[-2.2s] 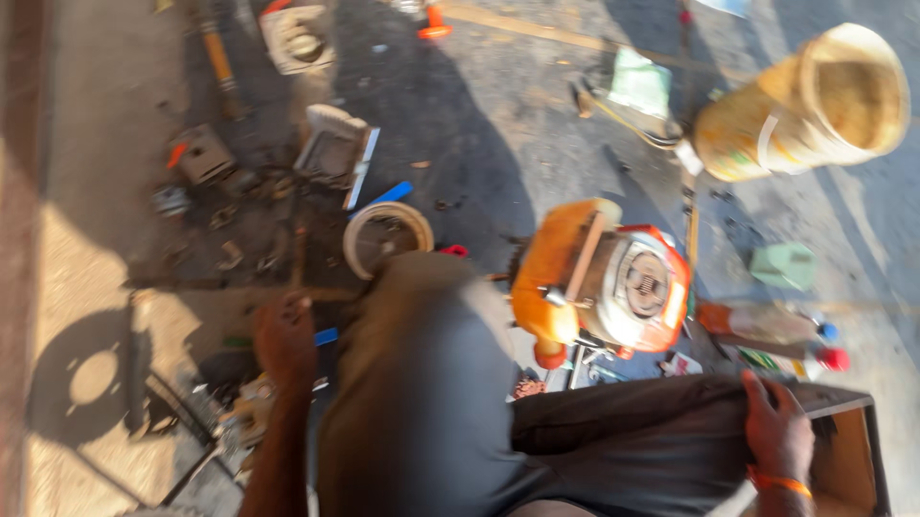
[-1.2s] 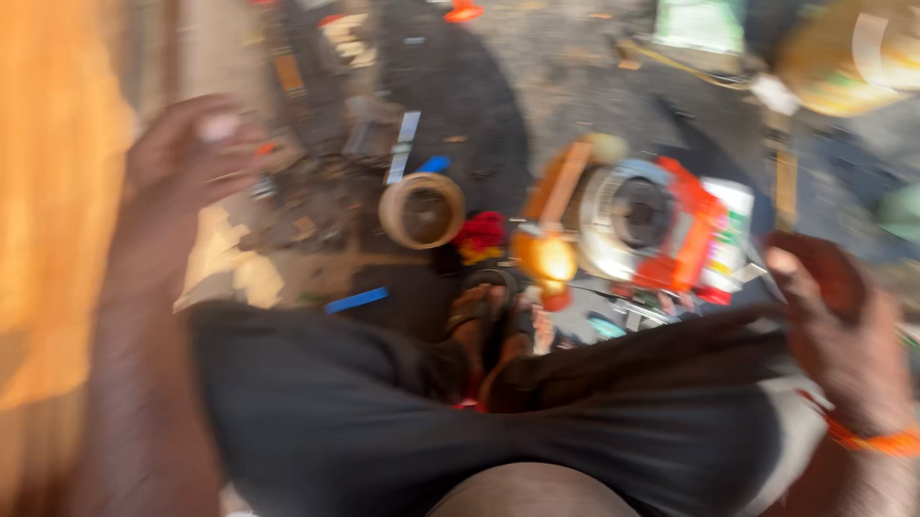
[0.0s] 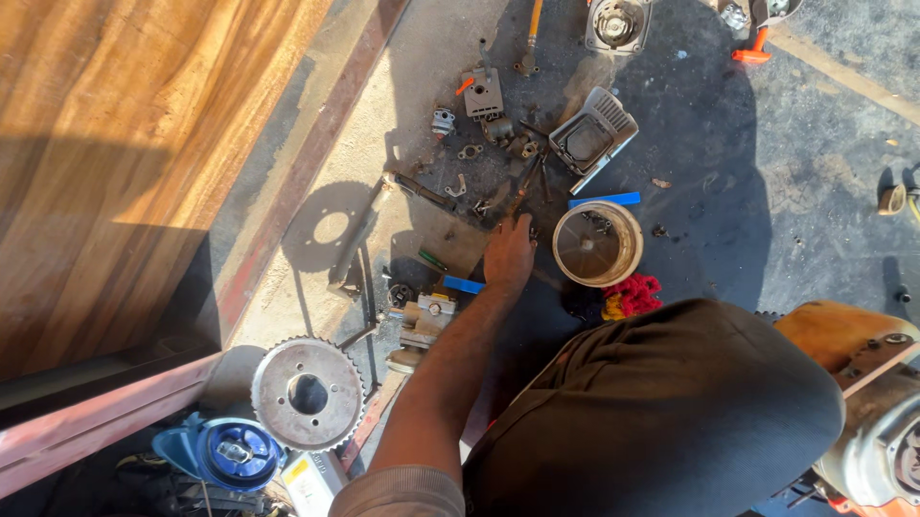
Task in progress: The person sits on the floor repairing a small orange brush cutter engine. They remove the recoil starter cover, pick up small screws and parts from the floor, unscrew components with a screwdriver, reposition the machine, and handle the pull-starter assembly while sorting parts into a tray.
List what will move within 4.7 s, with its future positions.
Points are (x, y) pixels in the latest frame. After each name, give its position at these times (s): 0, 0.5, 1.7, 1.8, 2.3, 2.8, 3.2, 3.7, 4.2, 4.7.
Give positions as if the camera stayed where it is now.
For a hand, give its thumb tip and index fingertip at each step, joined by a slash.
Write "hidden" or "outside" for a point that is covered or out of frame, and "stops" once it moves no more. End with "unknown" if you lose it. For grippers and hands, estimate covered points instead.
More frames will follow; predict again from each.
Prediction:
orange brush cutter engine: (865, 409) (865, 409) (794, 398) (829, 423) (825, 419) (834, 421) (821, 391) (813, 374) (842, 351) (823, 337)
left hand: (536, 246)/(528, 222) (528, 238)/(525, 233) (908, 388)/(820, 342) (886, 371)/(799, 332) (837, 355)/(786, 325) (835, 343)/(787, 315) (797, 292)/(757, 278) (771, 269)/(735, 268) (743, 242)/(735, 264) (732, 288)/(746, 305)

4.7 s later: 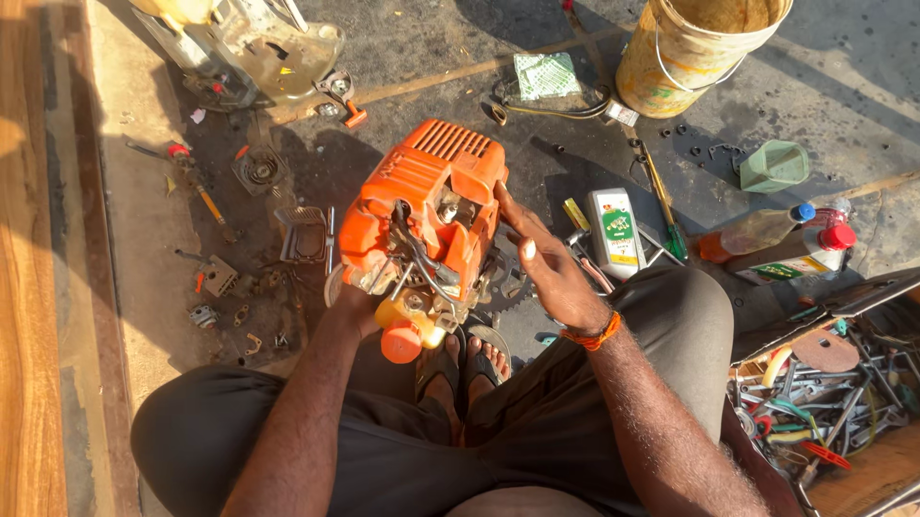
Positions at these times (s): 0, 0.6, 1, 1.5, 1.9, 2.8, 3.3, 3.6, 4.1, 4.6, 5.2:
orange brush cutter engine: (424, 223) (469, 216) (480, 227) (474, 231) (465, 230) (487, 252) (497, 239) (498, 242) (508, 245) (504, 235) (501, 232)
left hand: (386, 241)/(416, 240) (384, 216)/(418, 226) (405, 213)/(408, 227) (403, 209)/(403, 230) (390, 211)/(395, 225) (408, 215)/(405, 231) (420, 205)/(416, 220) (424, 208)/(417, 222) (442, 204)/(427, 220) (383, 191)/(399, 202) (424, 194)/(430, 212)
right hand: (528, 247)/(502, 193) (589, 201)/(538, 188) (588, 207)/(535, 211) (564, 212)/(530, 217) (550, 216)/(526, 217) (584, 209)/(534, 212) (584, 209)/(541, 212) (591, 213)/(545, 222) (578, 224)/(553, 221) (576, 211)/(548, 207) (567, 204)/(540, 202)

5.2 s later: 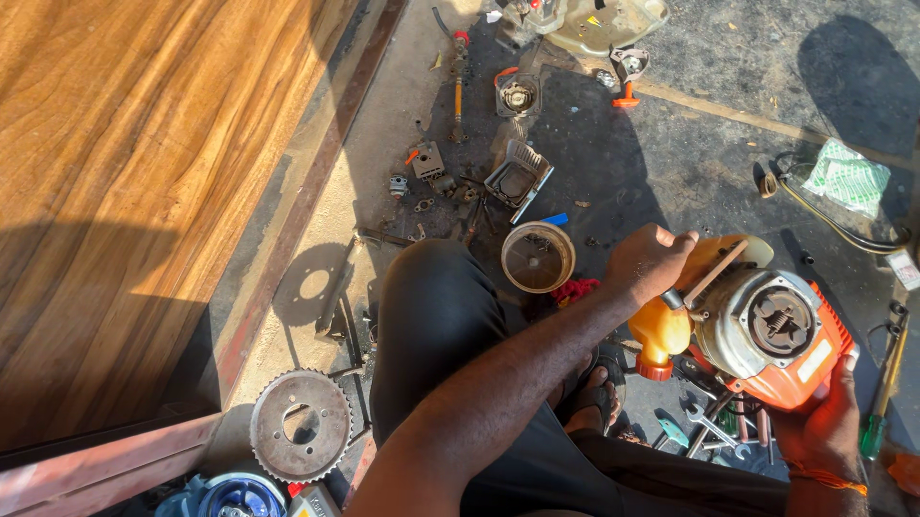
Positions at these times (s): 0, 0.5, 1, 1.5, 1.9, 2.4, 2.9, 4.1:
orange brush cutter engine: (747, 323) (748, 327) (742, 325) (737, 328) (768, 326) stops
small metal screw: hidden hidden (641, 207) (676, 236) (730, 314) (745, 368) (794, 403) (746, 400)
left hand: (693, 234)/(672, 249) (689, 241)/(666, 247) (657, 211)/(666, 197) (675, 233)/(684, 223) (730, 315)/(742, 303) (732, 372)/(748, 361) (722, 299)/(710, 290) (718, 414)/(745, 326)
right hand: (854, 353)/(804, 322) (860, 360)/(809, 330) (861, 369)/(814, 341) (875, 385)/(838, 376) (840, 389)/(869, 390) (729, 393)/(757, 376) (798, 418)/(808, 410) (750, 414)/(765, 403)

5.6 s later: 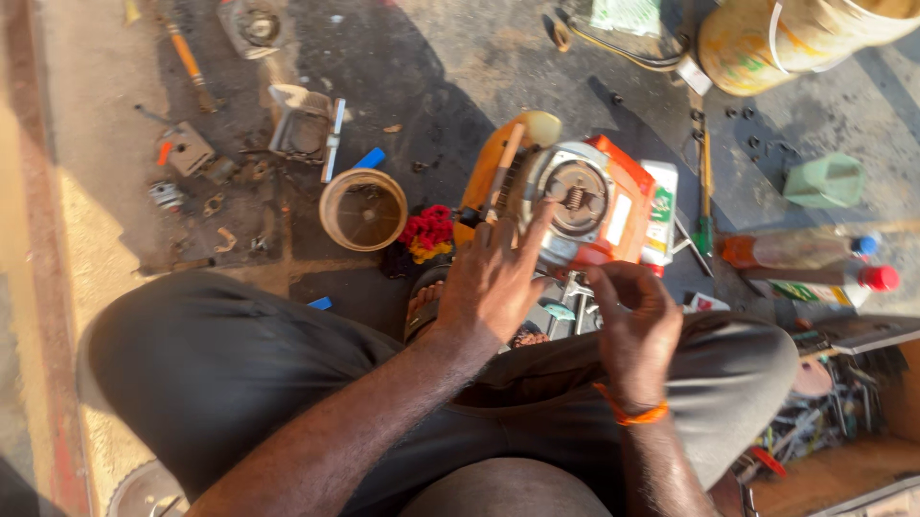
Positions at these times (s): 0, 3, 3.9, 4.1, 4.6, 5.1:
small metal screw: hidden (311, 282) (484, 186) (582, 257) (567, 317) (603, 282)
left hand: (553, 291)/(547, 195) (300, 282)/(305, 268) (437, 199)/(466, 175) (550, 259)/(558, 258) (560, 312)/(560, 304) (482, 236)/(517, 259)
right hand: (592, 276)/(600, 270) (661, 221)/(662, 213) (673, 288)/(676, 259) (603, 313)/(612, 267) (572, 335)/(572, 315) (604, 293)/(612, 275)

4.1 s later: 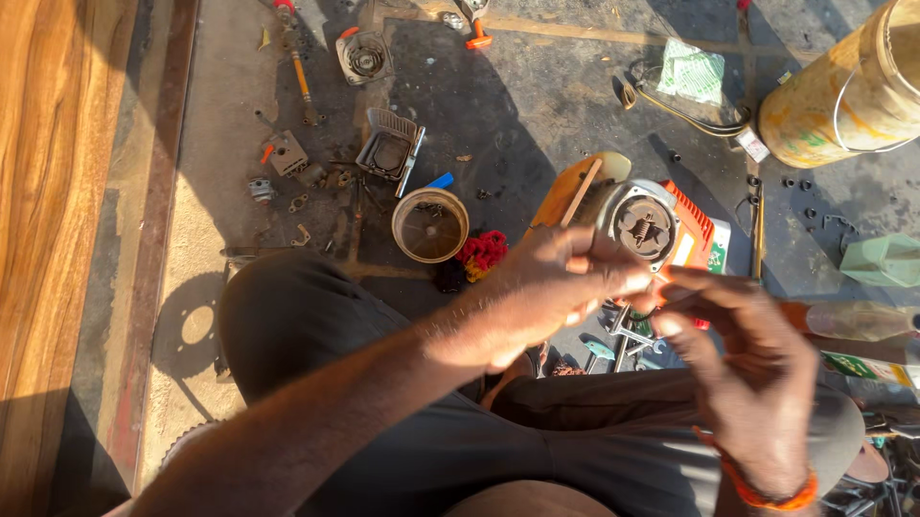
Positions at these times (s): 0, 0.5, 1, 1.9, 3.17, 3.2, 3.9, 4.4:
small metal screw: (660, 276) (626, 342) (662, 315) hidden hidden hidden hidden hidden
left hand: (631, 273)/(634, 276) (623, 333)/(621, 327) (556, 254)/(581, 282) (548, 248)/(576, 278) (522, 230)/(572, 271) (522, 230)/(572, 270) (552, 277)/(566, 277) (552, 303)/(574, 296)
right hand: (672, 333)/(684, 291) (627, 362)/(627, 343) (662, 326)/(671, 310) (625, 309)/(641, 307) (617, 299)/(637, 306) (617, 299)/(637, 304) (602, 311)/(622, 304) (560, 336)/(574, 311)

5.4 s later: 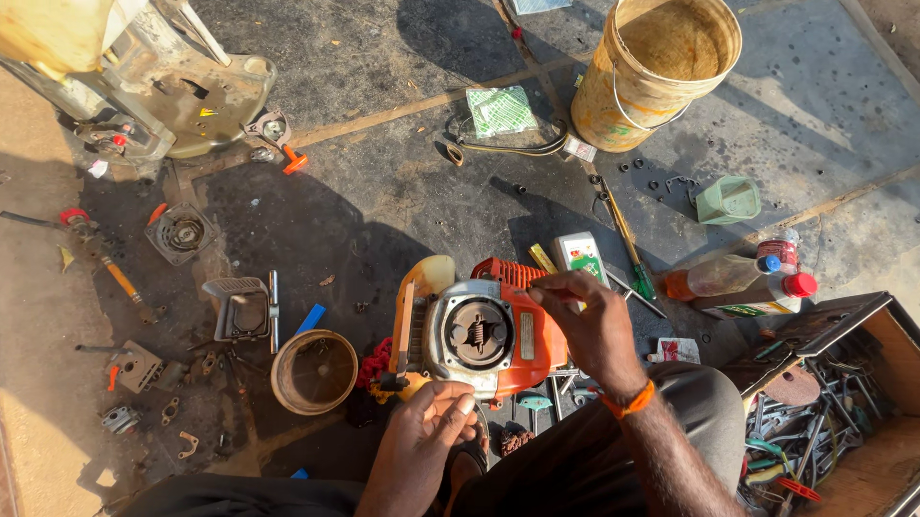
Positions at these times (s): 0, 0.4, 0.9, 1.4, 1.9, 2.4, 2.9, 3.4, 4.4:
left hand: (466, 398)/(472, 396) (496, 406)/(496, 404) (498, 406)/(496, 404) (498, 409)/(496, 401) (479, 405)/(479, 397) (482, 403)/(472, 393) (478, 406)/(471, 397) (475, 429)/(472, 417) (480, 429)/(474, 420)
right hand: (534, 304)/(534, 290) (518, 278)/(520, 267) (508, 282)/(516, 271) (512, 261)/(521, 255) (500, 254)/(523, 252) (499, 252)/(520, 250) (500, 250)/(520, 249) (500, 253)/(520, 254) (495, 260)/(518, 258)

